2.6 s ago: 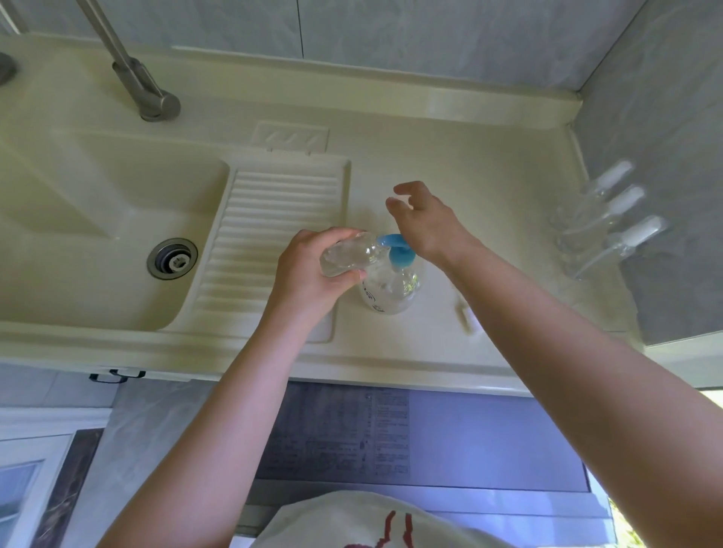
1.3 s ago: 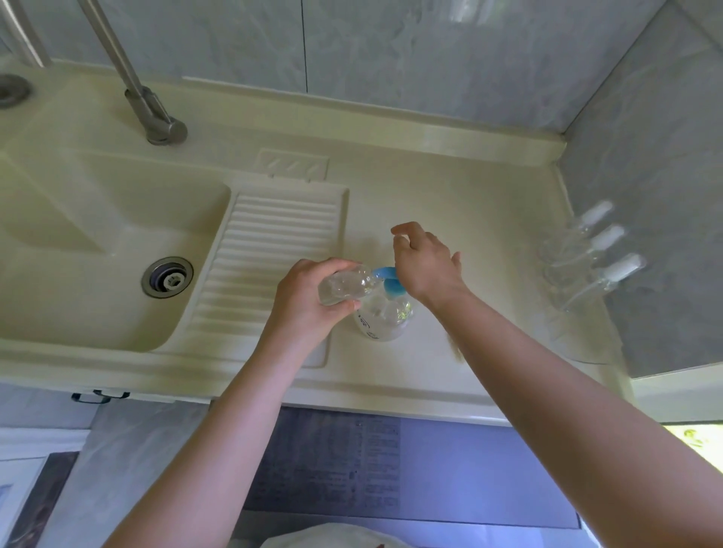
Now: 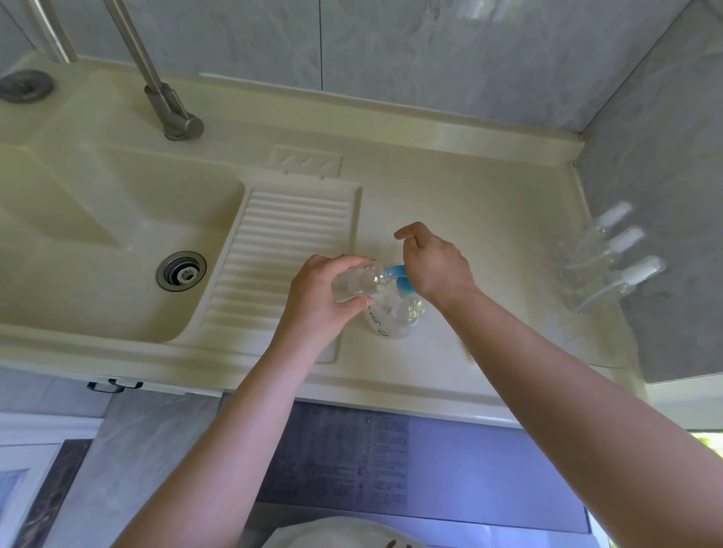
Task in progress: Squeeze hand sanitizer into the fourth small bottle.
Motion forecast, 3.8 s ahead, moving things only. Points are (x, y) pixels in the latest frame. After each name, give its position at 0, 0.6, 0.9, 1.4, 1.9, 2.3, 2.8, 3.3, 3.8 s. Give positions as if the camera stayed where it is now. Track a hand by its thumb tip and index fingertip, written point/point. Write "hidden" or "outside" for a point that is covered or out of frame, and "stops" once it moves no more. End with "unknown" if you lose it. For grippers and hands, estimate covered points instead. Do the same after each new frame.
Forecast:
right hand: (417, 240)/(397, 235) (414, 231)/(409, 219) (417, 239)/(412, 212) (416, 242)/(407, 217) (416, 232)/(404, 223) (414, 232)/(409, 217) (414, 234)/(409, 217) (410, 236)/(402, 228) (410, 230)/(397, 224)

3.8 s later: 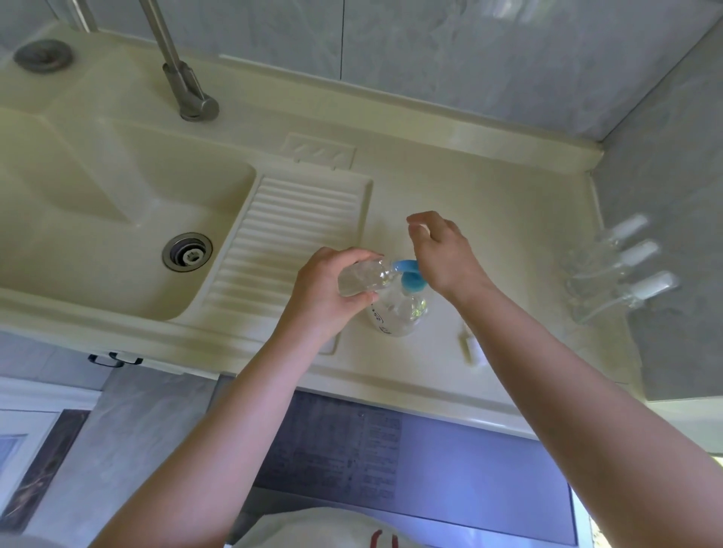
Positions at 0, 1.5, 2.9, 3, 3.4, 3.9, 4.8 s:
right hand: (418, 226)/(405, 219) (424, 241)/(404, 224) (421, 239)/(403, 228) (420, 235)/(406, 227) (425, 240)/(414, 220) stops

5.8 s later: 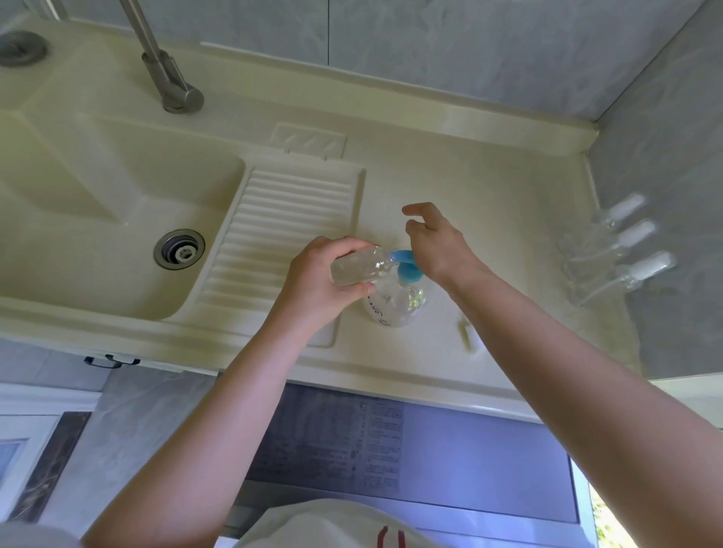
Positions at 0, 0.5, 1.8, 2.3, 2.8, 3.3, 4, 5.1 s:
right hand: (418, 226)/(401, 210) (411, 224)/(395, 212) (409, 224)/(395, 214) (411, 230)/(392, 217) (418, 230)/(394, 219) (420, 238)/(394, 227) (417, 232)/(397, 223) (415, 230)/(397, 233)

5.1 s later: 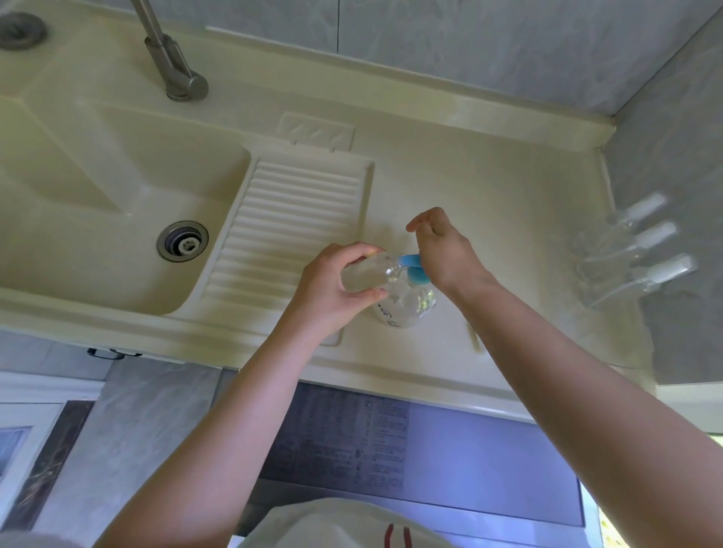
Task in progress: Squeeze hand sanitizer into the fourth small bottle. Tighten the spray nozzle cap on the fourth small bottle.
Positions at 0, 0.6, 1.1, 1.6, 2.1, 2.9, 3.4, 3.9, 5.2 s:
small clear plastic bottle: (369, 272) (369, 270) (372, 271) (368, 279) (372, 298) (397, 323) (424, 350) (438, 383) (418, 381)
white spray nozzle cap with tube: (478, 339) (478, 339) (478, 339) (478, 339) (478, 339) (493, 325) (518, 330) (533, 341) (621, 364)
left hand: (384, 291)/(383, 252) (387, 289)/(386, 251) (392, 290)/(392, 253) (381, 300)/(381, 262) (390, 316)/(383, 280) (416, 341)/(411, 311) (443, 372)/(442, 339) (459, 406)/(454, 366) (443, 397)/(428, 367)
right hand: (427, 228)/(408, 230) (427, 224)/(412, 220) (423, 215)/(417, 220) (441, 215)/(437, 215) (478, 270)/(480, 260) (482, 334)/(490, 313) (500, 331)/(508, 309) (522, 333)/(525, 313) (569, 334)/(571, 327)

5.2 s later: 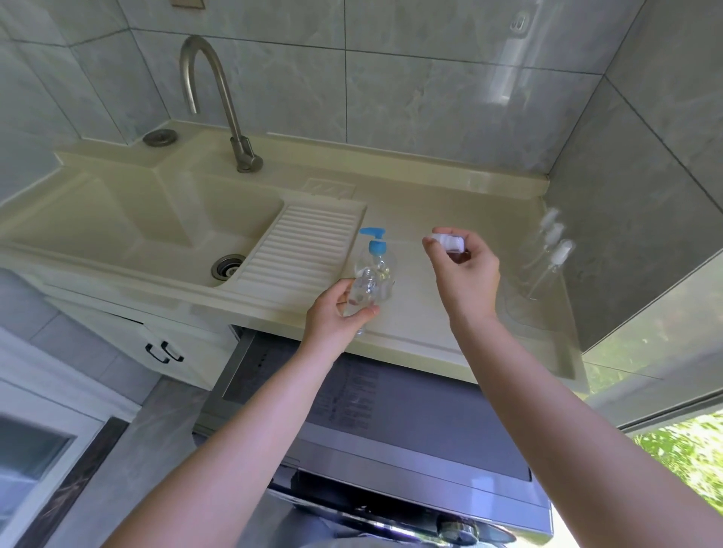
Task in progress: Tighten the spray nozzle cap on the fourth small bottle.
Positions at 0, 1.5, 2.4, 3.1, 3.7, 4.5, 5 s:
small clear plastic bottle: (361, 296) (358, 284) (365, 291) (367, 289) (377, 286) (389, 285) (397, 286)
white spray nozzle cap with tube: (447, 243) (375, 245) (384, 258) (387, 256) (394, 256) (404, 254) (408, 250)
left hand: (377, 307)/(369, 289) (378, 292)/(362, 271) (385, 301)/(370, 272) (386, 299)/(374, 271) (396, 294)/(385, 266) (408, 294)/(395, 269) (413, 298)/(402, 277)
right hand: (432, 241)/(434, 238) (367, 259)/(367, 238) (355, 222)/(365, 234) (378, 260)/(392, 256) (375, 216)/(420, 248) (385, 223)/(424, 253) (392, 262)/(405, 263)

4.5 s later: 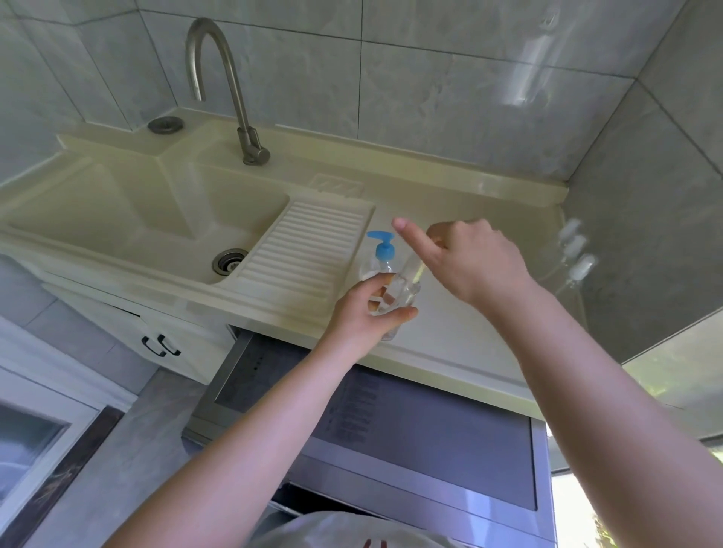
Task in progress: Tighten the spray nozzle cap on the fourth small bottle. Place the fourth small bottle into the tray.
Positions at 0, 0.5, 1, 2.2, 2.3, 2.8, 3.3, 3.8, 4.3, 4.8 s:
small clear plastic bottle: (395, 296) (404, 298) (486, 287) (567, 315) (565, 316) (564, 308) stops
white spray nozzle cap with tube: (415, 267) (419, 262) (514, 256) (591, 296) (588, 297) (588, 289) stops
left hand: (416, 306)/(403, 278) (421, 311)/(410, 287) (503, 299)/(489, 274) (523, 327)/(528, 295) (524, 328)/(528, 296) (532, 323)/(540, 311) (529, 317)/(539, 316) (500, 310)/(514, 307) (421, 297)/(429, 293) (363, 290)/(369, 284)
right hand: (396, 230)/(436, 264) (400, 273)/(415, 274) (491, 264)/(505, 255) (558, 310)/(575, 310) (556, 311)/(573, 311) (555, 309)/(578, 305) (558, 314)/(595, 305) (541, 307)/(554, 288) (460, 299)/(464, 283) (399, 294)/(413, 263)

